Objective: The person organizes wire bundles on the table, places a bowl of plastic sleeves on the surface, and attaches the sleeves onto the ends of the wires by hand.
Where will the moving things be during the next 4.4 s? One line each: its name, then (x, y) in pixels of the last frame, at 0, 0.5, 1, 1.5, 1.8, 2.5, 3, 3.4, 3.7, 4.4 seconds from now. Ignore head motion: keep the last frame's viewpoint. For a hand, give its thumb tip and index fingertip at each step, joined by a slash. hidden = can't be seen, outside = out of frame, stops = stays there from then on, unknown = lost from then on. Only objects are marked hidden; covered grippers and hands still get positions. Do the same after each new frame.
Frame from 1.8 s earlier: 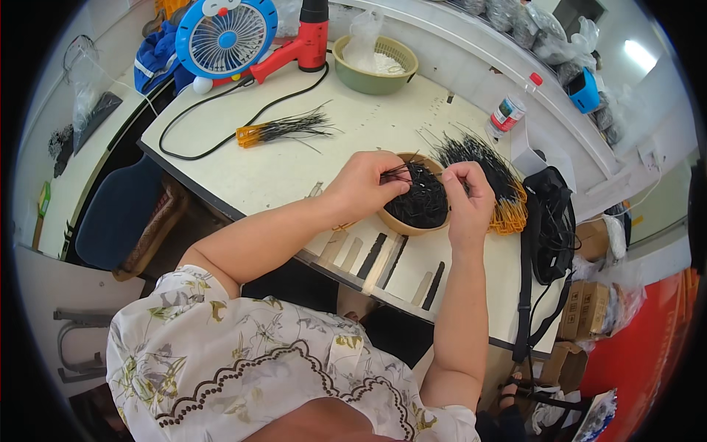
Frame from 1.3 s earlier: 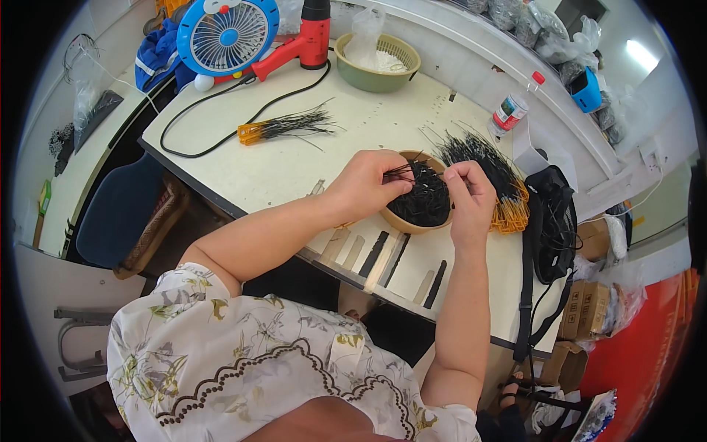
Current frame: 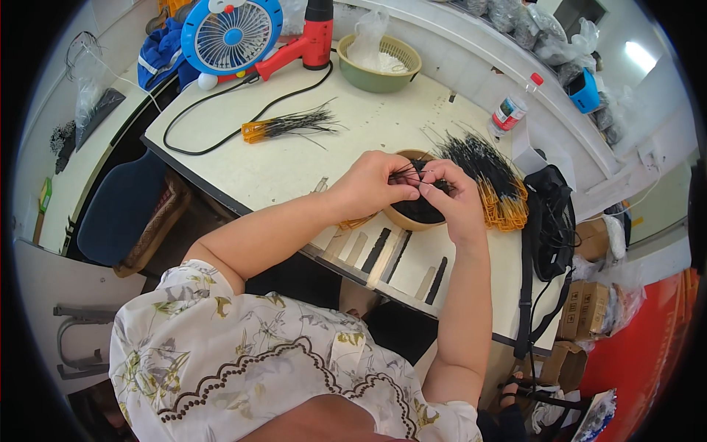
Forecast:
small bunch of black wires with orange ends: (387, 188) (396, 183) (410, 194) (416, 194) (414, 198) (424, 150) (382, 163) (383, 208) (209, 212) (237, 168)
left hand: (413, 195)/(413, 187) (428, 180)/(425, 178) (439, 185)/(435, 188) (436, 179)/(433, 195) (439, 151)/(456, 181) (435, 172)/(442, 132) (396, 141)/(407, 95) (414, 184)/(419, 183) (169, 156)/(186, 118) (148, 156)/(153, 130)
right hand: (428, 187)/(431, 183) (447, 168)/(443, 160) (467, 165)/(458, 164) (478, 163)/(469, 163) (484, 166)/(476, 164) (460, 164)/(453, 154) (466, 164)/(456, 168) (468, 172)/(459, 169) (609, 300)/(610, 272) (606, 355)/(612, 318)

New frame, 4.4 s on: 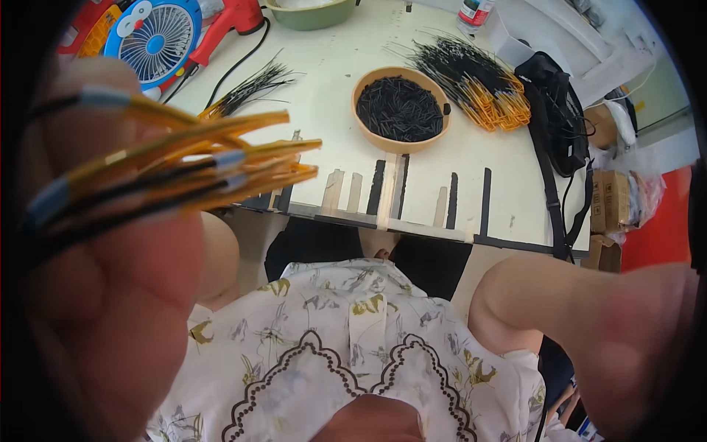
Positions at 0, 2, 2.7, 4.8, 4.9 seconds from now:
small bunch of black wires with orange ends: (155, 171) (333, 124) (334, 134) (323, 107) (324, 107)
left hand: (70, 212)/(59, 188) (279, 54)/(300, 52) (356, 104)/(365, 101) (332, 87)/(341, 90) (329, 78)/(338, 80)
right hand: (655, 257)/(654, 212) (363, 99)/(372, 110) (368, 99)/(369, 93) (346, 93)/(338, 110) (350, 86)/(344, 107)

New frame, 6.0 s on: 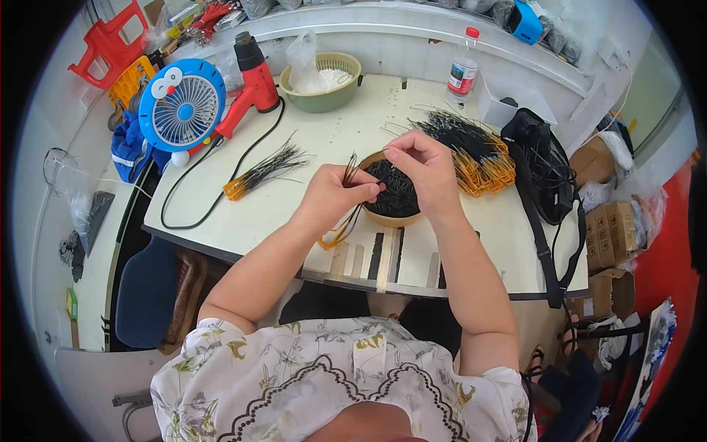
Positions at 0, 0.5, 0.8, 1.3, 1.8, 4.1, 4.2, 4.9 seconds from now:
left hand: (375, 188)/(375, 187) (371, 174)/(371, 173) (369, 174)/(368, 176) stops
right hand: (390, 153)/(390, 152) (379, 166)/(377, 165) (376, 167)/(376, 166) (374, 168)/(377, 169) (375, 168)/(375, 169) (393, 155)/(394, 160) (392, 158)/(393, 162) (389, 164)/(387, 162)

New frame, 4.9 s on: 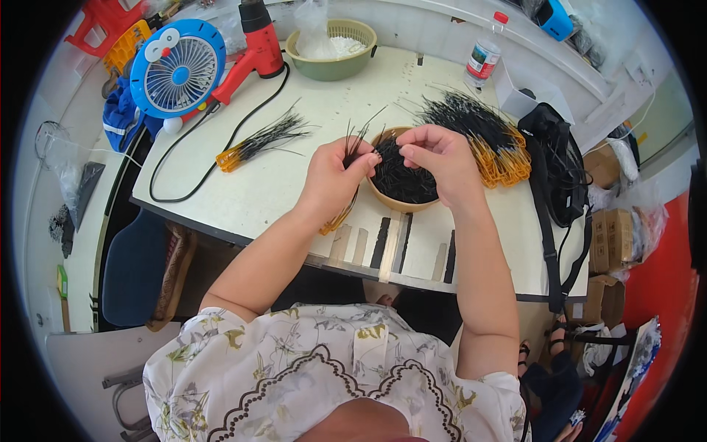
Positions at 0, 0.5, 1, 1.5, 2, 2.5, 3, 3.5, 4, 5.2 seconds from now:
right hand: (405, 144)/(402, 141) (387, 151)/(390, 169) (405, 164)/(408, 159) (411, 138)/(411, 132) (405, 153)/(402, 147) (391, 163)/(392, 163) (405, 173)/(405, 166) (409, 135)/(413, 129) (409, 134)/(414, 129) (412, 160)/(412, 154)

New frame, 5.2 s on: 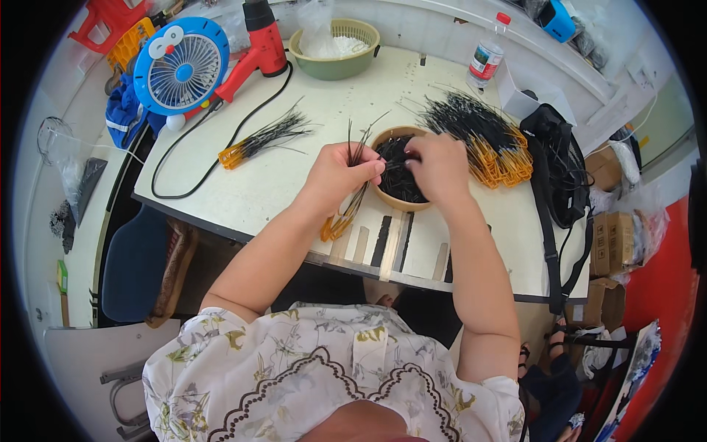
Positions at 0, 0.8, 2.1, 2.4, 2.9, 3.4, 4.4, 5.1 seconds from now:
right hand: (414, 159)/(414, 154) (413, 138)/(410, 126) (416, 162)/(419, 159) (408, 177)/(410, 175) (413, 147)/(413, 144) (415, 140)/(414, 123) (417, 141)/(414, 122) (391, 163)/(394, 161)

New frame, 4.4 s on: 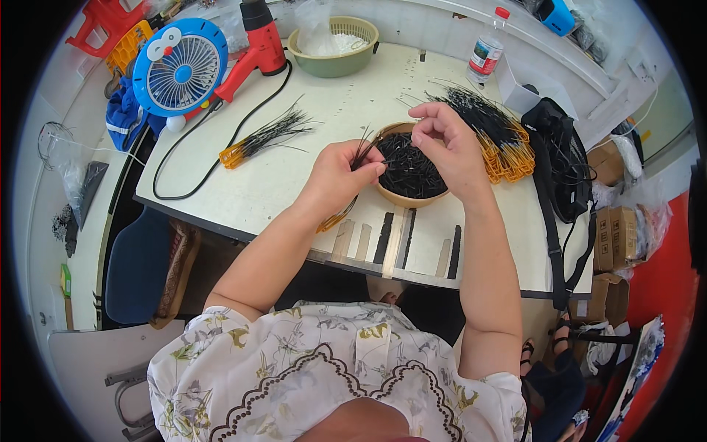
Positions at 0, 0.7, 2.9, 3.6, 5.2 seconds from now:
small bunch of black wires with orange ends: hidden (355, 178) (355, 180) (350, 168) (399, 129)
right hand: (419, 137)/(415, 117) (392, 159)/(396, 157) (405, 143)/(405, 140) (412, 138)/(403, 125) (393, 139)/(378, 135)

